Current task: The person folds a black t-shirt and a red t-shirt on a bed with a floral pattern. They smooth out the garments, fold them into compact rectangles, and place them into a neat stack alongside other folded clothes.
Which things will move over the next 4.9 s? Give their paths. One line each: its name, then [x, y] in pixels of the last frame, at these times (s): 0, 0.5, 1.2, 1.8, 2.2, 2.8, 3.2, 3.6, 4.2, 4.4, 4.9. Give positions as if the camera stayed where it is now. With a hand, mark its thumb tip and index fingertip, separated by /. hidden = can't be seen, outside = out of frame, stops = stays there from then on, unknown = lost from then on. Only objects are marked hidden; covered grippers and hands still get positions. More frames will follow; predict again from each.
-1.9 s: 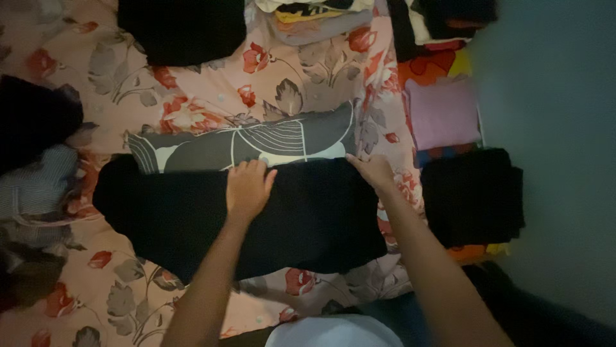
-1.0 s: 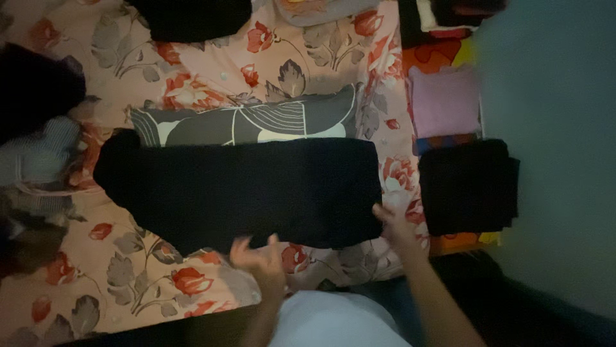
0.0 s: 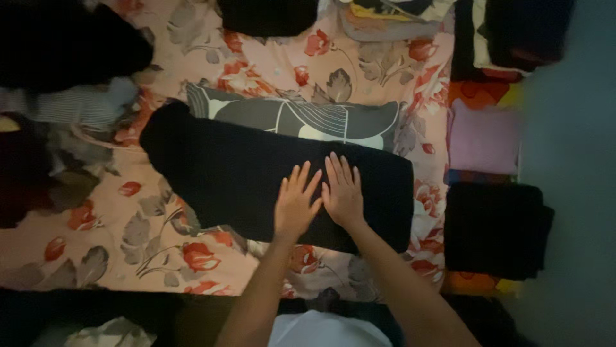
black t-shirt: [279, 183] [279, 174] [288, 180] [277, 179] [277, 177] [279, 167] [271, 169] [286, 166] [291, 176] [292, 177] [268, 190]
left hand: [323, 199]/[319, 169] [206, 168]/[173, 167] [178, 157]/[193, 153] [231, 184]/[229, 173] [236, 148]/[231, 124] [169, 109]/[167, 109] [224, 126]/[225, 121] [205, 165]/[169, 125] [275, 196]/[267, 201] [268, 190]/[258, 183] [235, 183]/[204, 164]
right hand: [324, 184]/[330, 157] [391, 187]/[382, 189] [410, 191]/[421, 168] [383, 164]/[392, 150] [284, 166]/[287, 138] [287, 165]/[289, 137] [290, 166]/[292, 137] [345, 178]/[360, 152] [272, 247]/[296, 200] [293, 223]/[318, 187] [397, 218]/[395, 197]

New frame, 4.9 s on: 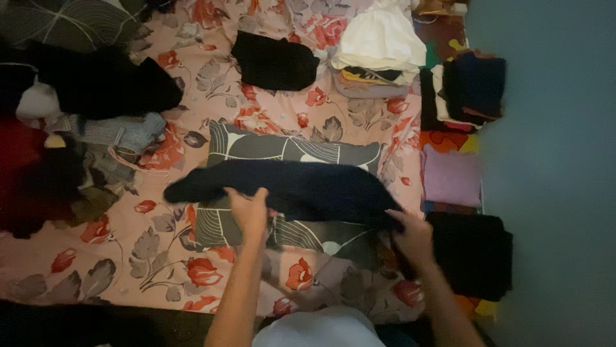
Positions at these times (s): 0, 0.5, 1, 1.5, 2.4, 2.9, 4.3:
black t-shirt: [294, 190] [291, 202] [300, 195] [308, 198] [316, 206] [312, 202] [306, 199]
left hand: [264, 189]/[238, 177] [239, 145]/[207, 146] [291, 148]/[293, 131] [333, 155]/[329, 154] [309, 170]/[304, 156] [319, 142]/[310, 140] [251, 220]/[245, 226]
right hand: [393, 229]/[390, 210] [368, 191]/[357, 178] [404, 205]/[404, 198] [419, 191]/[409, 191] [423, 203]/[423, 201] [414, 193]/[410, 196] [394, 269]/[390, 273]

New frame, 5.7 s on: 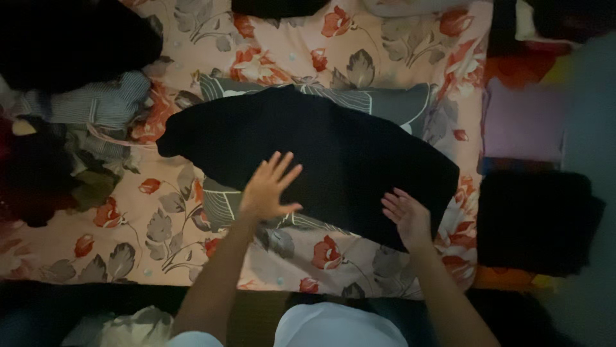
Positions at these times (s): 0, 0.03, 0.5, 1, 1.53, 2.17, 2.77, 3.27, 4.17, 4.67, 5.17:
black t-shirt: [318, 162] [318, 162] [311, 159] [308, 158] [325, 152] [313, 156] [323, 161] [321, 152] [332, 152] [310, 151] [303, 154]
left hand: [300, 205]/[298, 165] [296, 201]/[294, 163] [357, 200]/[365, 172] [219, 136]/[204, 118] [198, 137]/[211, 134] [206, 167]/[199, 156] [207, 172]/[200, 160] [279, 176]/[267, 152] [404, 146]/[396, 127] [319, 142]/[317, 133] [319, 129]/[282, 117]
right hand: [405, 195]/[398, 190] [410, 195]/[400, 190] [373, 185]/[385, 164] [435, 182]/[445, 168] [472, 161]/[468, 172] [382, 112]/[392, 90] [306, 126]/[307, 103] [421, 149]/[435, 133] [426, 188]/[442, 169] [352, 206]/[348, 179] [368, 217]/[399, 181]

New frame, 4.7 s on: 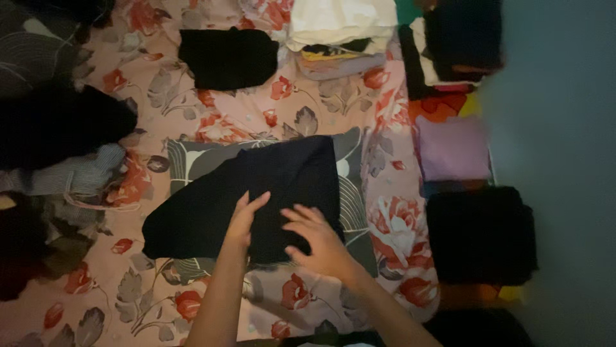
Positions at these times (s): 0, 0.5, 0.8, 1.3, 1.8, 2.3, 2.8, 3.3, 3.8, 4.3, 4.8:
black t-shirt: [260, 204] [258, 208] [255, 210] [248, 213] [254, 217] [321, 200] [264, 201] [278, 214] [318, 202] [273, 207] [265, 217]
left hand: [266, 196]/[267, 189] [268, 186]/[238, 178] [330, 152]/[312, 142] [314, 145]/[308, 136] [289, 207]/[275, 183] [335, 192]/[318, 171] [277, 194]/[293, 192] [303, 221]/[300, 210] [236, 222]/[232, 227] [242, 199]/[240, 199] [217, 228]/[218, 227]
right hand: [294, 249]/[289, 225] [316, 259]/[338, 224] [327, 246]/[340, 234] [331, 259]/[338, 244] [311, 212]/[328, 199] [366, 198]/[385, 188] [233, 236]/[246, 223] [258, 227]/[283, 185] [356, 184]/[364, 158] [248, 208]/[258, 160] [224, 222]/[233, 184]

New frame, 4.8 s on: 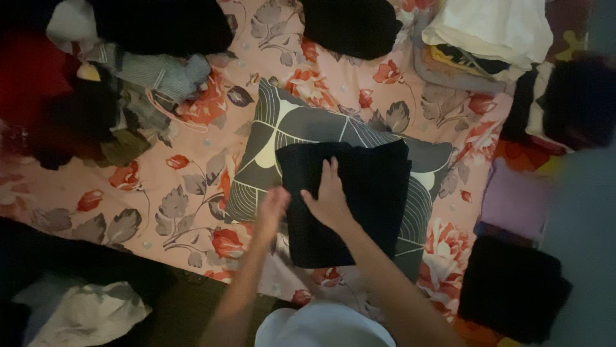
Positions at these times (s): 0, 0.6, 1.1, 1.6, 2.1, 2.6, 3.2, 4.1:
black t-shirt: [345, 200] [338, 200] [348, 144] [333, 180] [316, 186] [349, 200] [333, 195] [325, 190]
left hand: [286, 192]/[283, 190] [300, 203]/[284, 192] [298, 121]/[306, 115] [282, 195]/[272, 185] [274, 163]/[272, 168] [315, 197]/[319, 192] [310, 225]/[319, 227] [283, 215]/[268, 207]
right hand: [306, 191]/[329, 157] [380, 201]/[381, 191] [390, 222]/[383, 182] [343, 240]/[332, 219] [326, 174]/[348, 154] [408, 230]/[399, 204] [346, 172]/[347, 162] [331, 151]/[331, 156]

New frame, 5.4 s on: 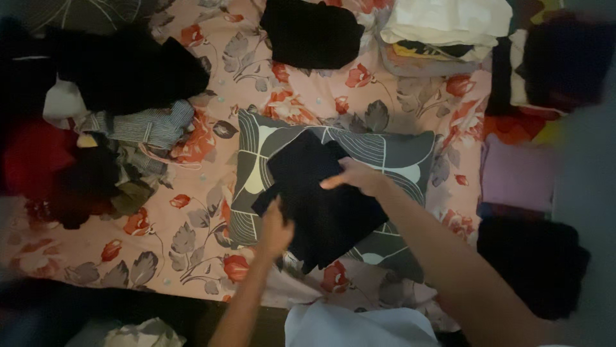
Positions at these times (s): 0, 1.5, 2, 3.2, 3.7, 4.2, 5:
black t-shirt: [318, 202] [305, 184] [300, 181] [312, 205] [318, 213] [312, 204] [315, 197]
left hand: [292, 220]/[286, 198] [271, 115]/[268, 103] [278, 112]/[275, 103] [324, 210]/[301, 183] [341, 215]/[321, 192] [278, 218]/[265, 215] [290, 225]/[279, 217]
right hand: [328, 184]/[341, 164] [326, 182]/[331, 168] [313, 193]/[317, 172] [325, 175]/[317, 154] [331, 180]/[325, 158] [340, 179]/[359, 172] [358, 195]/[355, 180]

